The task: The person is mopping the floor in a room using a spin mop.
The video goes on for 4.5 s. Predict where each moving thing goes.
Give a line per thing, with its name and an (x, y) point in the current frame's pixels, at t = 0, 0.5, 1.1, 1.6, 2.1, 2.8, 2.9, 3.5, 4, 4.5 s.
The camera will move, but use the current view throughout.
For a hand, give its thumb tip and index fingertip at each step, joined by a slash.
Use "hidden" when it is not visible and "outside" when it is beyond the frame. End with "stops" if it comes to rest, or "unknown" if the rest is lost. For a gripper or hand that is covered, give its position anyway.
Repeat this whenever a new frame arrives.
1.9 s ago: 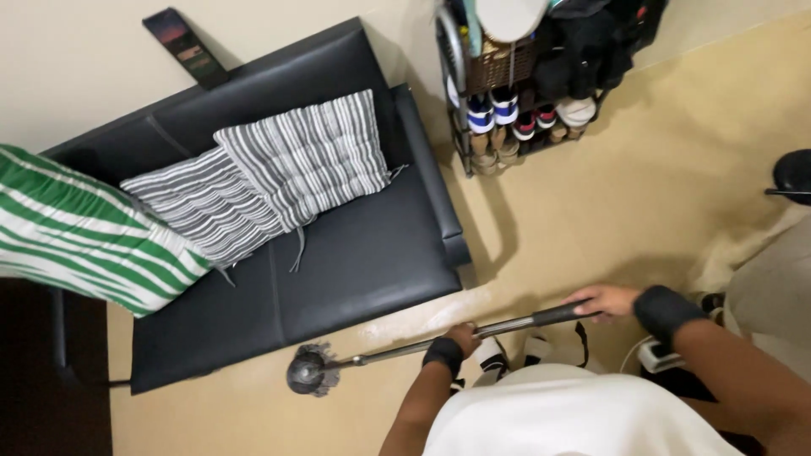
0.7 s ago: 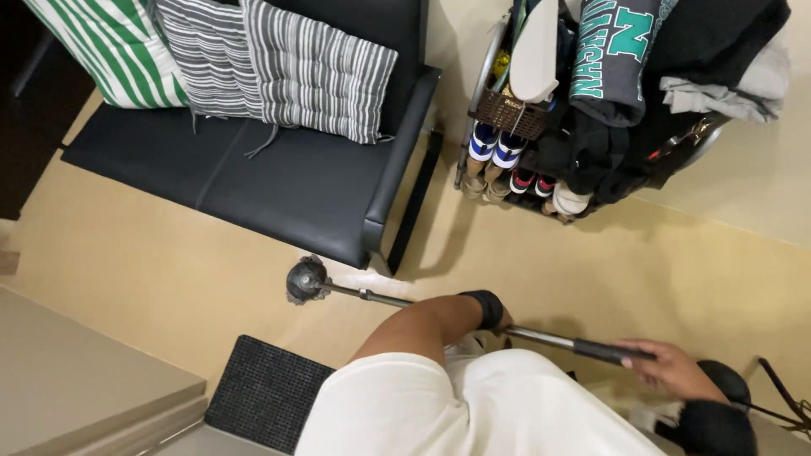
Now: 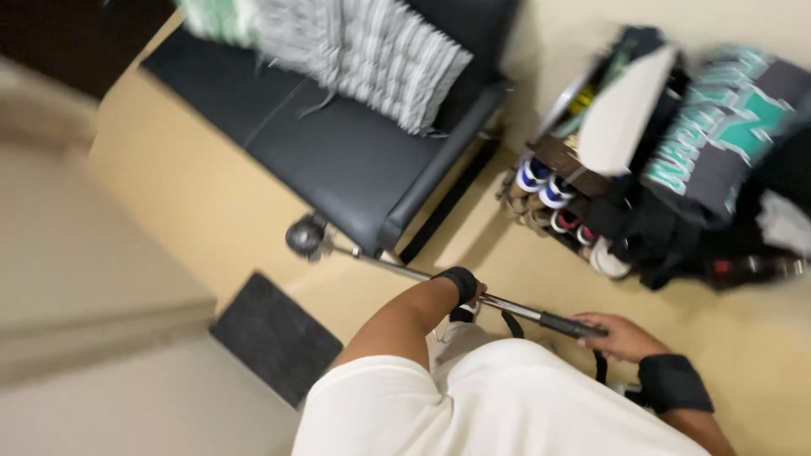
spin mop with grey head and metal pole: (423, 276) (405, 238) (341, 258) (321, 322) (274, 439) outside outside outside (360, 403) (312, 373)
left hand: (469, 305)/(477, 294) (471, 269)/(467, 248) (467, 334)/(441, 306) (447, 360)/(403, 352) outside outside outside outside outside outside
right hand: (580, 344)/(570, 323) (547, 286)/(530, 261) (441, 302)/(440, 292) (408, 359)/(421, 355) (405, 442)/(388, 430) (374, 447)/(323, 435) outside/(314, 450) (343, 370)/(344, 374) (314, 343)/(309, 348) (294, 319)/(294, 325)

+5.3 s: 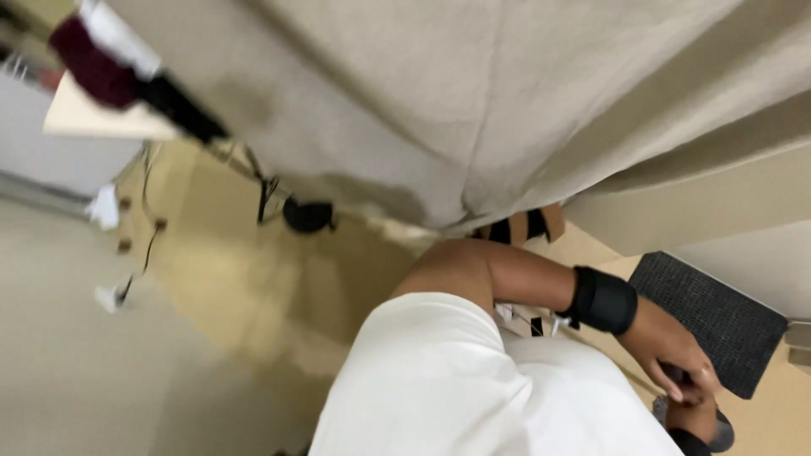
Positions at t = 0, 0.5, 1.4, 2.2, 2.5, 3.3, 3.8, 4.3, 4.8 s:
spin mop with grey head and metal pole: (684, 384) (745, 383) (696, 362) (677, 383) (696, 363) (716, 389) (695, 365) (662, 349) (651, 355)
beige linen curtain: (469, 101) (469, 101) (469, 101) (469, 101) (469, 101) (469, 101) (348, 156) (309, 167) (290, 191)
left hand: (678, 409)/(688, 399) (692, 403)/(697, 389) (702, 393)/(704, 383) (616, 407)/(625, 408) (636, 382)/(648, 379) (670, 285)/(687, 252) (669, 258)/(684, 197) (580, 215)/(561, 171) (526, 212)/(503, 180)
right hand: (672, 389)/(687, 393) (687, 366)/(713, 367) (674, 357)/(686, 377) (665, 370)/(681, 363) (676, 355)/(695, 347) (708, 385)/(734, 385) (690, 374)/(718, 376) (654, 360)/(673, 362) (645, 363)/(662, 360)

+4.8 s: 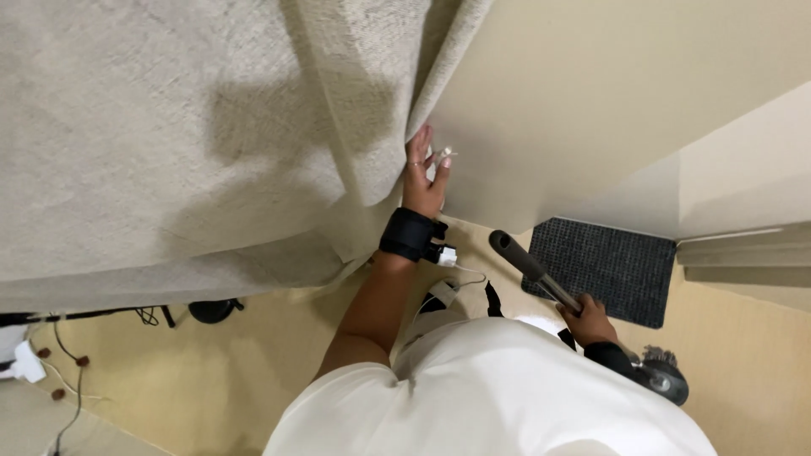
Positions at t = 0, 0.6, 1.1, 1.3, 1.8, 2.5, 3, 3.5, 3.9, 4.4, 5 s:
spin mop with grey head and metal pole: (565, 299) (564, 299) (556, 299) (554, 301) (554, 305) (545, 301) (548, 300) (553, 304) (560, 303) (562, 310) (504, 302)
beige linen curtain: (209, 146) (201, 152) (228, 110) (250, 95) (274, 83) (252, 125) (260, 134) (243, 131) (257, 97) (268, 71) (168, 190)
left hand: (446, 159)/(423, 127) (420, 153)/(386, 125) (425, 122)/(395, 87) (436, 113)/(416, 80) (461, 104)/(441, 57) (438, 84)/(426, 75) (404, 57)/(402, 55) (394, 52)/(399, 45) (442, 46)/(457, 31) (474, 46)/(492, 29) (324, 220)/(318, 195)
right hand: (560, 306)/(575, 304) (555, 304)/(570, 301) (548, 303)/(563, 300) (546, 306)/(561, 305) (544, 308)/(558, 310) (538, 306)/(552, 307) (539, 304)/(554, 307) (544, 306)/(558, 307) (553, 306)/(569, 306) (554, 311)/(570, 317) (504, 306)/(516, 296)

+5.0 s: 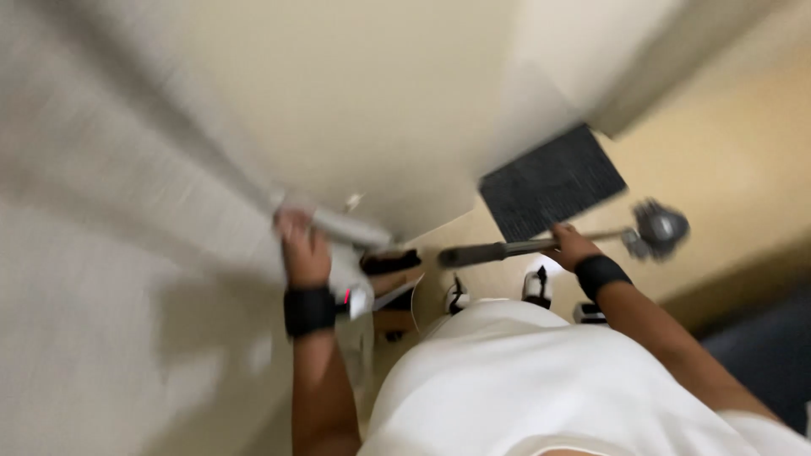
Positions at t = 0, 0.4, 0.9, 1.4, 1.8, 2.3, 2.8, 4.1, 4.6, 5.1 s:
spin mop with grey head and metal pole: (542, 244) (552, 278) (734, 302) outside outside outside outside outside outside (651, 435)
beige linen curtain: (133, 266) (210, 299) (210, 299) hidden hidden hidden hidden hidden hidden hidden
left hand: (320, 228)/(304, 204) (456, 322)/(468, 277) (700, 342)/(720, 322) outside outside outside outside outside (769, 376)/(767, 386) (615, 407)/(612, 403)
right hand: (544, 250)/(554, 234) (551, 287)/(540, 273) (710, 305)/(696, 292) outside outside outside outside outside outside outside

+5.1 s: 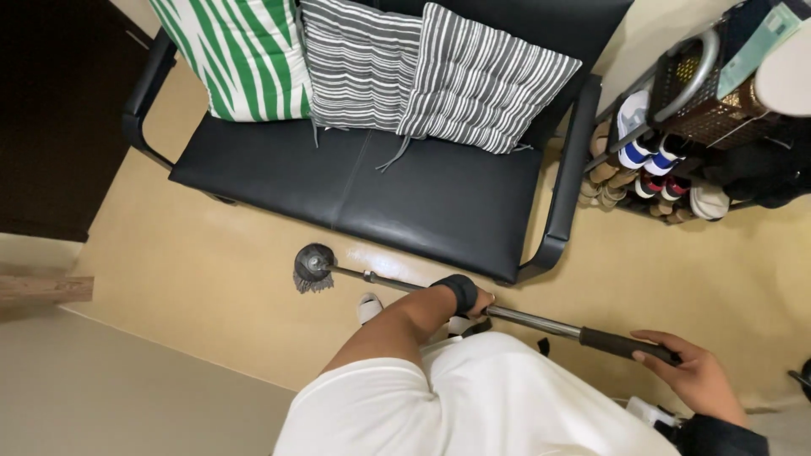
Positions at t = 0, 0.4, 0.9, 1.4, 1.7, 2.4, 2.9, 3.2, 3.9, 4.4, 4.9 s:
spin mop with grey head and metal pole: (488, 310) (439, 281) (266, 265) (249, 282) (297, 290) (493, 319) (423, 272) (357, 253) (381, 279) (555, 335) (498, 292)
left hand: (483, 314)/(481, 313) (443, 292)/(446, 279) (291, 271)/(294, 267) (275, 289)/(280, 286) (315, 297)/(321, 290) (484, 325)/(490, 318) (422, 283)/(424, 273) (362, 260)/(366, 254) (392, 284)/(390, 286) (546, 341)/(545, 331) (492, 305)/(496, 290)
right hand: (634, 355)/(635, 334) (575, 303)/(575, 288) (351, 271)/(351, 254) (336, 308)/(333, 283) (395, 315)/(387, 287) (645, 391)/(639, 373) (560, 288)/(555, 279) (471, 256)/(468, 250) (496, 310)/(488, 301) (744, 401)/(734, 386) (664, 321)/(654, 316)

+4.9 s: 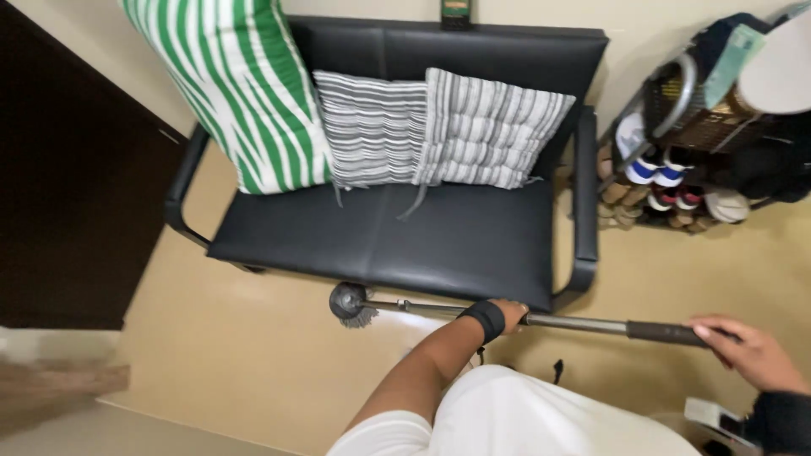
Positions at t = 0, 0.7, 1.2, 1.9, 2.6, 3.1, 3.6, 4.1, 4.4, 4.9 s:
spin mop with grey head and metal pole: (522, 318) (296, 328) (383, 329) (539, 339) (350, 328) (315, 353) (517, 348) (515, 343) (410, 323) (296, 310)
left hand: (519, 332)/(521, 316) (317, 338)/(324, 325) (400, 334)/(401, 324) (531, 351)/(534, 337) (372, 332)/(373, 316) (341, 353)/(341, 344) (511, 355)/(514, 345) (512, 350)/(516, 339) (416, 324)/(424, 319) (320, 330)/(319, 303)
right hand: (701, 330)/(690, 325) (392, 330)/(380, 312) (501, 338)/(487, 317) (728, 362)/(715, 343) (458, 301)/(449, 293) (412, 360)/(399, 343) (684, 368)/(667, 347) (688, 366)/(674, 353) (535, 332)/(526, 328) (370, 327)/(358, 318)

